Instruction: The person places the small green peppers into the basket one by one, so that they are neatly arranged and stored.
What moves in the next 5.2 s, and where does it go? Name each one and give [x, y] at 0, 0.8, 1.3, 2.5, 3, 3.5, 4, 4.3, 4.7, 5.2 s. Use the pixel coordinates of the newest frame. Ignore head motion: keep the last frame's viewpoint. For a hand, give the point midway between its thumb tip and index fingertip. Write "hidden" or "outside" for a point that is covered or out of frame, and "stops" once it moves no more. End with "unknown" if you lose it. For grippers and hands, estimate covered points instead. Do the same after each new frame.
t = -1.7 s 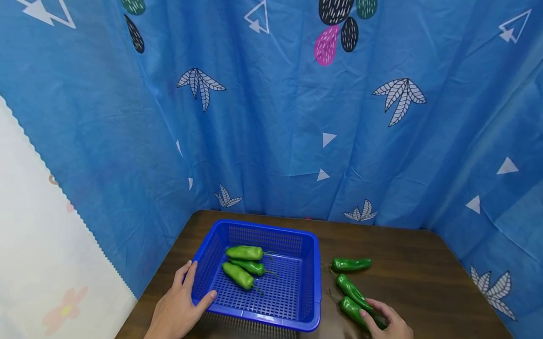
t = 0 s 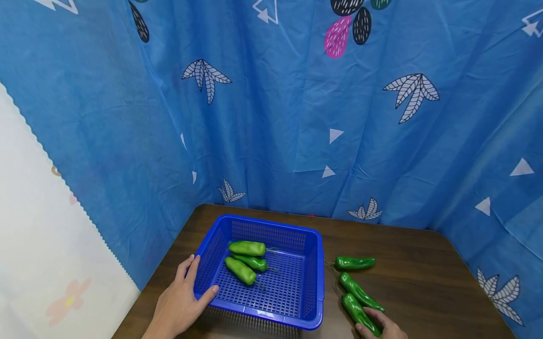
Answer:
dark green pepper: [359, 313] [357, 314] [359, 311] [347, 278] [336, 263] [320, 249] [299, 241] [287, 239] [273, 237] [259, 236]
right hand: [360, 321] [357, 320] [360, 315] [348, 281] [336, 265] [321, 252] [299, 245] [285, 242] [271, 240] [258, 240]

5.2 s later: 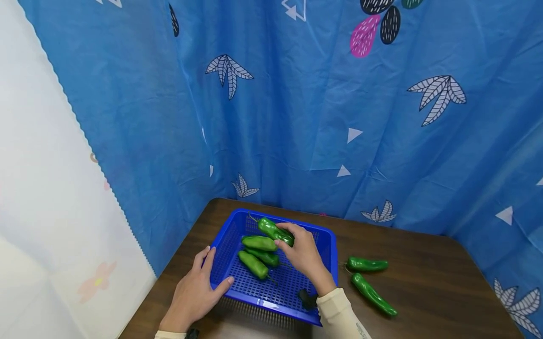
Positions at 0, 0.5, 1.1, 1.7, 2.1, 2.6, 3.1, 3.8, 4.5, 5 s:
dark green pepper: [276, 232] [267, 237] [261, 246] [259, 253] [259, 256] [259, 257] [260, 257] [272, 274] stops
right hand: [274, 236] [263, 240] [257, 248] [256, 256] [255, 261] [255, 260] [256, 259] [257, 257] [260, 251] [267, 243]

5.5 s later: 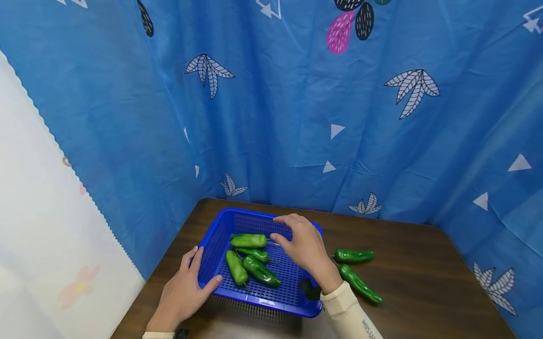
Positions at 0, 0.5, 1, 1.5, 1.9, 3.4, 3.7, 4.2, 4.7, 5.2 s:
right hand: [271, 231] [290, 231] [315, 232] [339, 238] [356, 251] [355, 276] [354, 277] [353, 279] stops

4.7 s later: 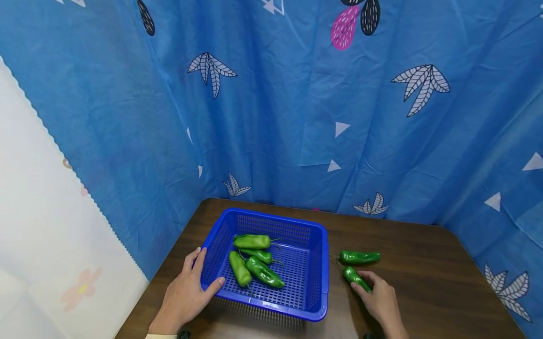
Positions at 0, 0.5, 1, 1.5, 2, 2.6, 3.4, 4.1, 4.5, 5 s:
long dark green pepper: [361, 282] [361, 284] [362, 284] [367, 281] [369, 271] [358, 251] [340, 231] [319, 221] [304, 220] [289, 222]
right hand: [357, 282] [357, 284] [358, 284] [362, 279] [364, 269] [353, 247] [335, 228] [312, 220] [297, 219] [281, 221]

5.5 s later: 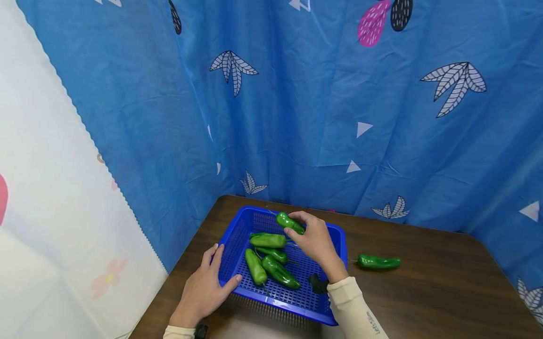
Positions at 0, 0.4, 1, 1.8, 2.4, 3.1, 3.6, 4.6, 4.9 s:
long dark green pepper: [294, 226] [288, 228] [280, 233] [271, 243] [270, 252] [270, 255] [270, 255] stops
right hand: [286, 224] [279, 227] [270, 232] [263, 244] [261, 254] [260, 258] [261, 257] [269, 245] [284, 236]

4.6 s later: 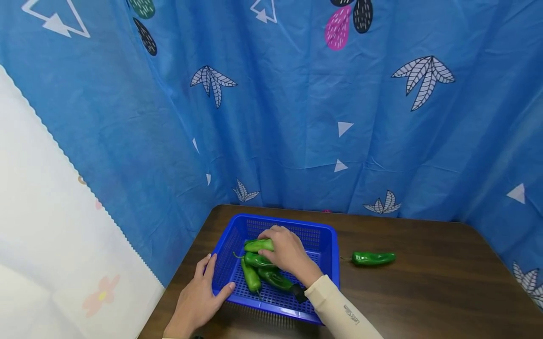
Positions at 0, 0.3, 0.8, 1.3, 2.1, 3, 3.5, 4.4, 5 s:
right hand: [257, 249] [271, 239] [294, 230] [327, 227] [355, 245] [367, 256] [367, 259] stops

